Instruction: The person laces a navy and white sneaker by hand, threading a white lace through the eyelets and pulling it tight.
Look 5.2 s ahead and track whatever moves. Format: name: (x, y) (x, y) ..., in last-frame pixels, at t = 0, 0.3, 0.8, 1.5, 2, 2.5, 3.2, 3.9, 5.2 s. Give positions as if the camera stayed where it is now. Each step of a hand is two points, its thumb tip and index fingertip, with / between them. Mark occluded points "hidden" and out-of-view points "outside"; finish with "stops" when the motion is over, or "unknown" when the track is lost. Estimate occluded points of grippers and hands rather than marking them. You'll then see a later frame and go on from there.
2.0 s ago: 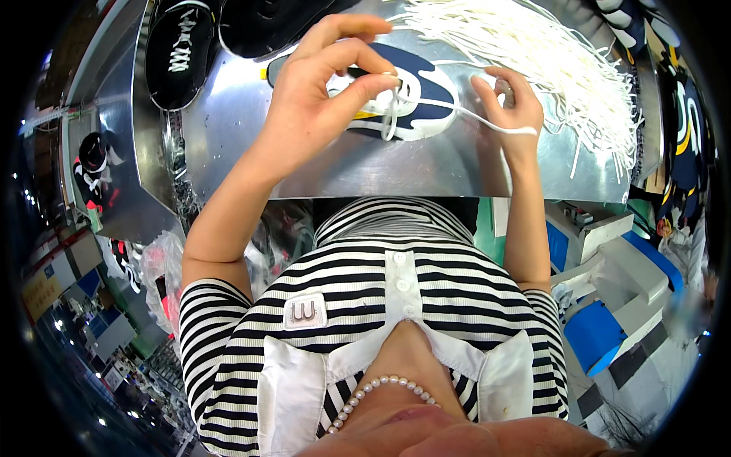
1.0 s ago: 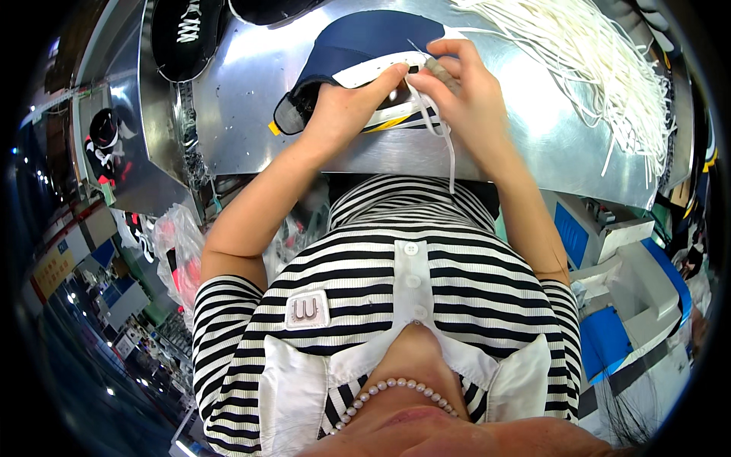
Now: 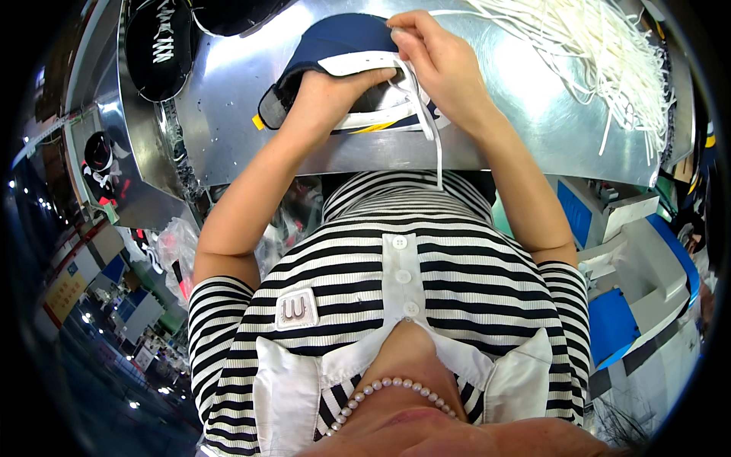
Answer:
navy and white sneaker upper: (356, 71) (364, 83) (357, 93) (361, 89) (364, 92) (351, 101) (346, 118) (339, 118) (351, 78)
white shoelace: (420, 103) (414, 92) (403, 83) (406, 75) (397, 74) (387, 123) (393, 112) (391, 119) (394, 59)
lacing hook tool: (403, 75) (408, 80) (416, 90) (409, 107) (405, 81) (385, 103) (414, 70) (406, 96) (449, 87)
left hand: (396, 76)/(386, 55) (232, 130)/(249, 86) (375, 101)/(363, 90) (380, 105)/(373, 93) (386, 116)/(384, 103) (378, 136)/(375, 131) (377, 129)/(338, 69) (364, 101)/(344, 73) (379, 96)/(368, 75)
right hand: (398, 35)/(398, 23) (403, 24)/(406, 22) (415, 97)/(417, 83) (409, 115)/(416, 108) (392, 108)/(405, 102) (385, 104)/(382, 94) (383, 81)/(378, 75) (393, 104)/(400, 90) (417, 96)/(432, 84)

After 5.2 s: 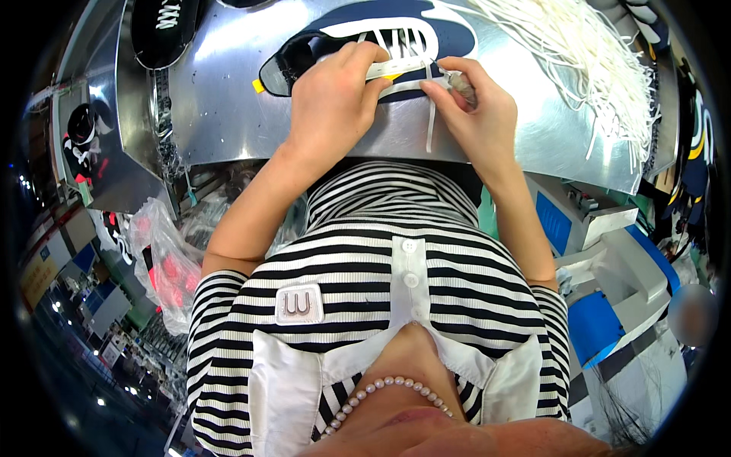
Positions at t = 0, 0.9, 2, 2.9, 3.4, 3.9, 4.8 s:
navy and white sneaker upper: (371, 53) (370, 40) (373, 49) (378, 64) (364, 68) (378, 76) (354, 80)
white shoelace: (409, 48) (420, 61) (418, 42) (419, 64) (401, 99) (424, 84) (398, 85)
lacing hook tool: (457, 81) (443, 161) (443, 59) (451, 111) (406, 70) (415, 70) (431, 71)
left hand: (389, 80)/(381, 58) (390, 69)/(392, 46) (404, 72)/(390, 50) (392, 88)/(388, 78) (380, 100)/(385, 94) (393, 114)/(399, 99) (383, 74)/(360, 43)
right hand: (425, 86)/(441, 76) (419, 155)/(414, 139) (414, 53)/(429, 42) (442, 108)/(453, 99) (413, 89)/(415, 76) outside (412, 72)/(414, 64)

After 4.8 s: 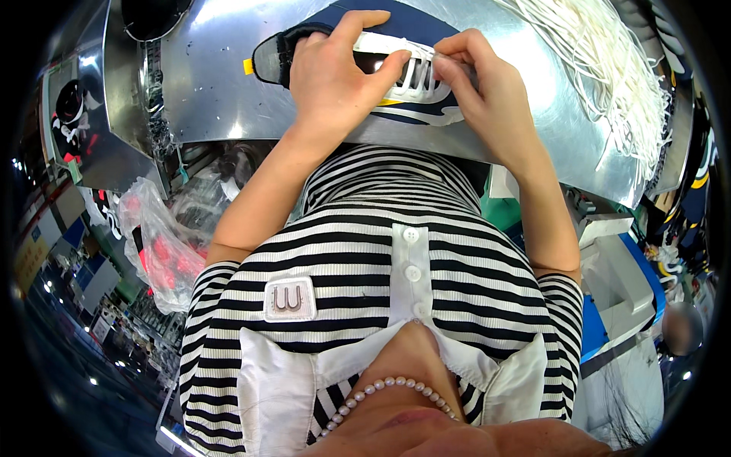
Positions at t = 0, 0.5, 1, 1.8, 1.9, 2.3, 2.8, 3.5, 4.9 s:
navy and white sneaker upper: (371, 63) (376, 67) (384, 60) (382, 59) (380, 59) (383, 62) (381, 50) (375, 52) (381, 51)
white shoelace: (420, 74) (402, 81) (420, 60) (420, 59) (423, 64) (413, 57) (411, 54) (399, 52) (417, 48)
lacing hook tool: (459, 64) (464, 53) (469, 44) (473, 67) (505, 89) (451, 77) (480, 118) (440, 76) (429, 90)
left hand: (404, 60)/(381, 22) (394, 59)/(395, 22) (397, 46)/(383, 1) (397, 58)/(403, 21) (395, 57)/(401, 19) (402, 38)/(408, 16) (367, 84)/(374, 37) (386, 79)/(373, 59) (393, 88)/(386, 62)
right hand: (439, 62)/(441, 53) (407, 52)/(417, 44) (447, 40)/(456, 31) (431, 62)/(444, 32) (441, 68)/(443, 31) (418, 76)/(407, 60) (443, 102)/(438, 90) (401, 71)/(410, 66) (423, 95)/(431, 93)

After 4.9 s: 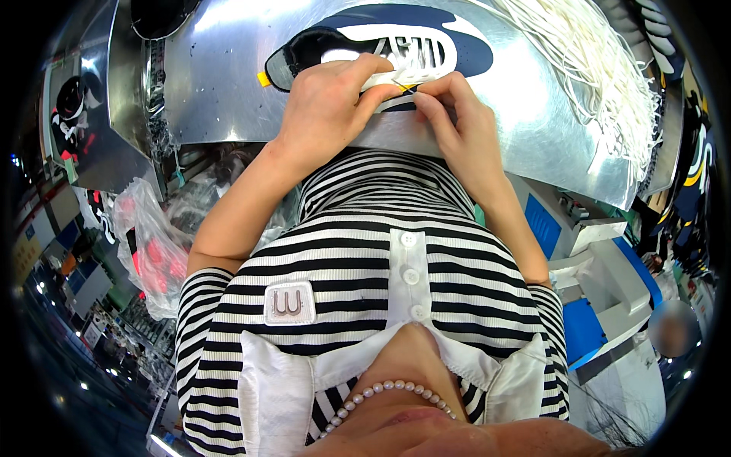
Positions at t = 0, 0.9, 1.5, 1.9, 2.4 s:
navy and white sneaker upper: (379, 57) (384, 80) (377, 67) (218, 22) outside
white shoelace: (413, 54) (413, 54) (415, 71) (252, 50) outside
lacing hook tool: (425, 95) (458, 105) (446, 101) (472, 49) (494, 27)
left hand: (390, 93)/(384, 67) (380, 117)/(383, 78) (361, 136)/(356, 108) (234, 48)/(231, 30) outside
right hand: (419, 99)/(426, 98) (438, 108)/(438, 92) (429, 108)/(434, 101) (448, 54)/(446, 39) (487, 28)/(493, 20)

